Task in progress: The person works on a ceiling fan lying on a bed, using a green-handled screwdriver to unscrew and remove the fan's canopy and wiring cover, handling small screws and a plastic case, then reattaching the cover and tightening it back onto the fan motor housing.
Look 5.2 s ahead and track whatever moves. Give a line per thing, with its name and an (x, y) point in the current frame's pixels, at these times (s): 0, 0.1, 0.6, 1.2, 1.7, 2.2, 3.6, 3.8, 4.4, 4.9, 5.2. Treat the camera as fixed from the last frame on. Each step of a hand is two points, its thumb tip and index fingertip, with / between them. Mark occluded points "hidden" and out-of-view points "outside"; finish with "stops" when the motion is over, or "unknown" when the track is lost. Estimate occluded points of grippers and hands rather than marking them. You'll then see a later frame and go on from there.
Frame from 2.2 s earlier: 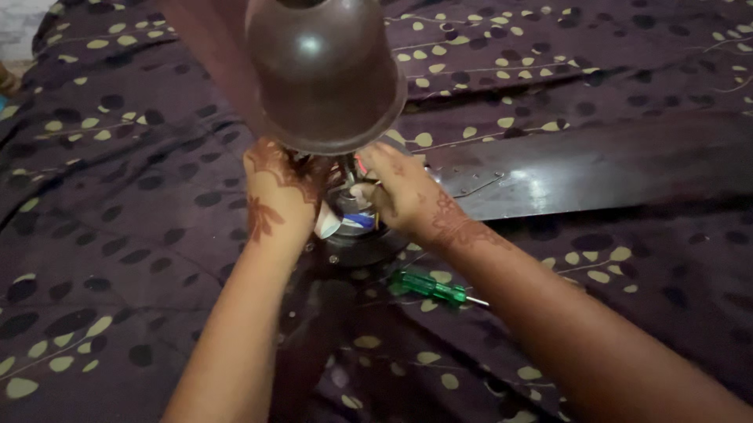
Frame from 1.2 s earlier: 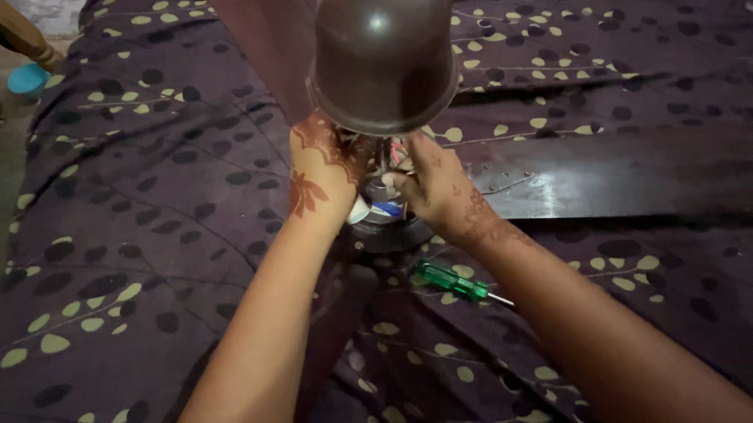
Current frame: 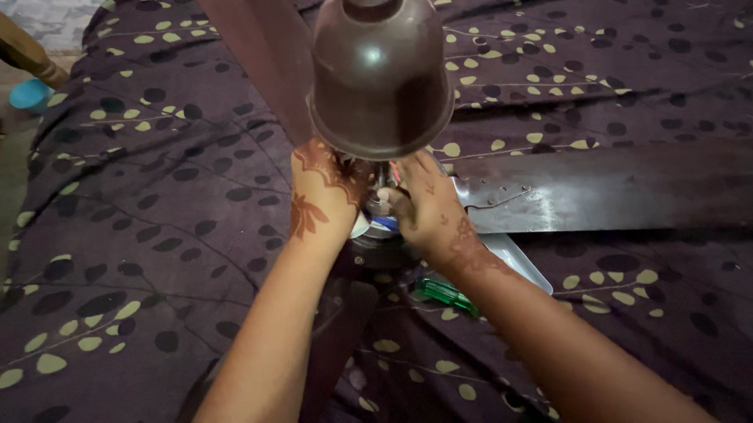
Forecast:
left hand: (367, 153)/(361, 141) (367, 149)/(359, 140) (380, 152)/(377, 141) (375, 153)/(364, 125) (357, 188)/(352, 173) (352, 180)/(345, 171) (350, 170)/(351, 157) (357, 185)/(360, 148) (362, 182)/(360, 149) (361, 183)/(360, 152) (361, 181)/(361, 162)
right hand: (386, 196)/(386, 145) (389, 196)/(385, 145) (375, 196)/(388, 141) (378, 184)/(393, 148) (404, 166)/(383, 138) (392, 169)/(395, 152) (391, 173)/(397, 158) (393, 172)/(393, 154) (396, 174)/(396, 158) (398, 175)/(396, 154) (400, 176)/(401, 148)

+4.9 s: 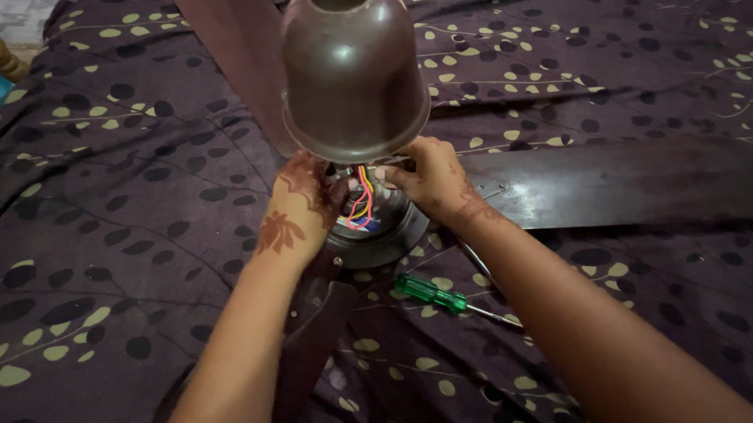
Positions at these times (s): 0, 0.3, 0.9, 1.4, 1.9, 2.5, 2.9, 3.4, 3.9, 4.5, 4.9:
small metal nut: hidden hidden hidden hidden (440, 204) (388, 170) stops
left hand: (342, 182)/(340, 150) (342, 179)/(342, 160) (326, 178)/(329, 154) (326, 172)/(321, 156) (331, 178)/(325, 152) (342, 181)/(340, 156) (351, 179)/(343, 158) (346, 180)/(342, 161) (347, 179)/(342, 164) (349, 179)/(341, 164) (348, 179)/(345, 160)
right hand: (379, 173)/(377, 152) (381, 174)/(382, 146) (481, 240)/(470, 235) (471, 258)/(467, 251) (441, 209)/(445, 198) (395, 173)/(389, 162) (388, 172)/(382, 156) (385, 173)/(384, 155) (388, 175)/(391, 150) stops

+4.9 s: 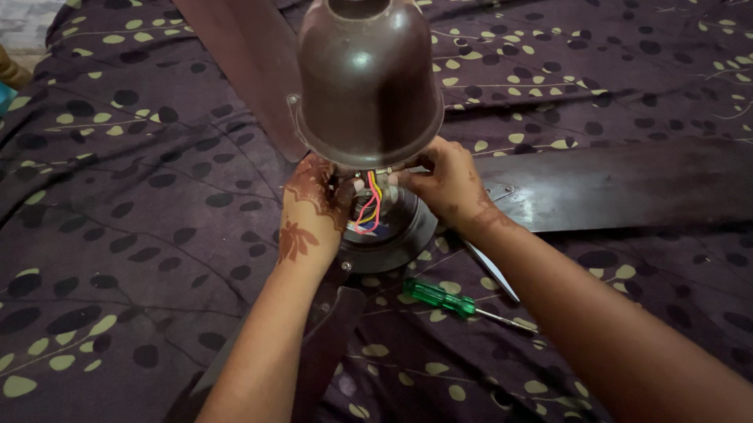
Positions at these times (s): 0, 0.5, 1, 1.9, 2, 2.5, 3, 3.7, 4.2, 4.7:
right hand: (391, 178)/(394, 153) (398, 162)/(386, 164) (413, 188)/(393, 154) (406, 171)/(395, 158) (408, 181)/(397, 153) (413, 184)/(391, 160) (417, 192)/(398, 157) (414, 197)/(392, 172) (408, 187)/(393, 159) (417, 190)/(400, 158)

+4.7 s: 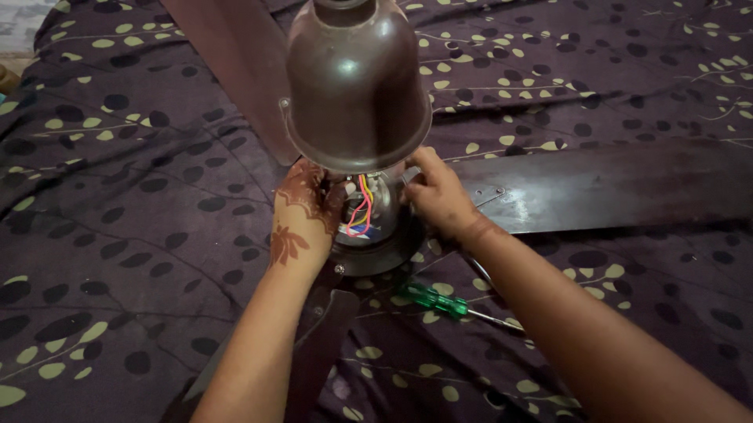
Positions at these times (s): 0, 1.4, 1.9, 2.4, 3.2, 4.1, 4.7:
left hand: (341, 187)/(338, 172) (344, 186)/(338, 172) (343, 188)/(340, 165) (339, 192)/(342, 164) (344, 190)/(342, 164) (348, 189)/(347, 176) (356, 189)/(346, 182)
right hand: (411, 191)/(393, 160) (402, 196)/(382, 171) (403, 199)/(392, 180) (399, 207)/(382, 180) (401, 198)/(387, 167) (407, 197)/(393, 167) (409, 198)/(402, 179)

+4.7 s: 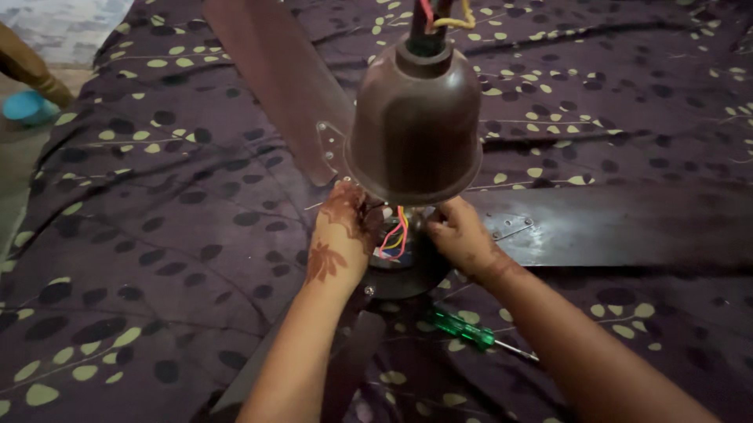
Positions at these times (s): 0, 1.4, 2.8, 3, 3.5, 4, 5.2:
brown bell-shaped fan canopy: (415, 126) (415, 126) (415, 118) (398, 138) (393, 197) (388, 212) (393, 213)
left hand: (380, 210)/(370, 203) (354, 205)/(348, 202) (442, 170)/(348, 49) (427, 184)/(358, 71) (407, 235)/(374, 138) (322, 228)/(325, 226) (416, 235)/(372, 166)
right hand: (429, 221)/(422, 203) (391, 221)/(396, 197) (433, 188)/(455, 70) (406, 214)/(427, 109) (388, 250)/(403, 155) (378, 250)/(402, 159) (381, 255)/(404, 176)

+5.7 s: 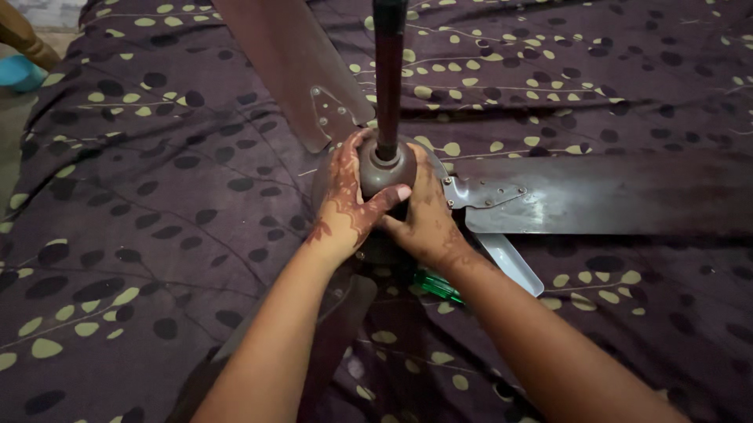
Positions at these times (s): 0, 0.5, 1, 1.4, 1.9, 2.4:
brown bell-shaped fan canopy: (387, 179) (384, 178) (380, 178) (370, 178) stops
small translucent plastic case: (511, 263) (511, 263) (482, 260) (469, 259) (461, 254) (465, 264)
left hand: (406, 192)/(366, 130) (408, 186)/(354, 130) (386, 197)/(355, 148) (426, 262)/(420, 238) (430, 267)/(437, 252) (157, 185)/(242, 263)
right hand: (373, 219)/(405, 143) (391, 220)/(405, 155) (474, 261)/(471, 244) (484, 281)/(476, 274) (460, 262)/(459, 252) (540, 171)/(543, 270)

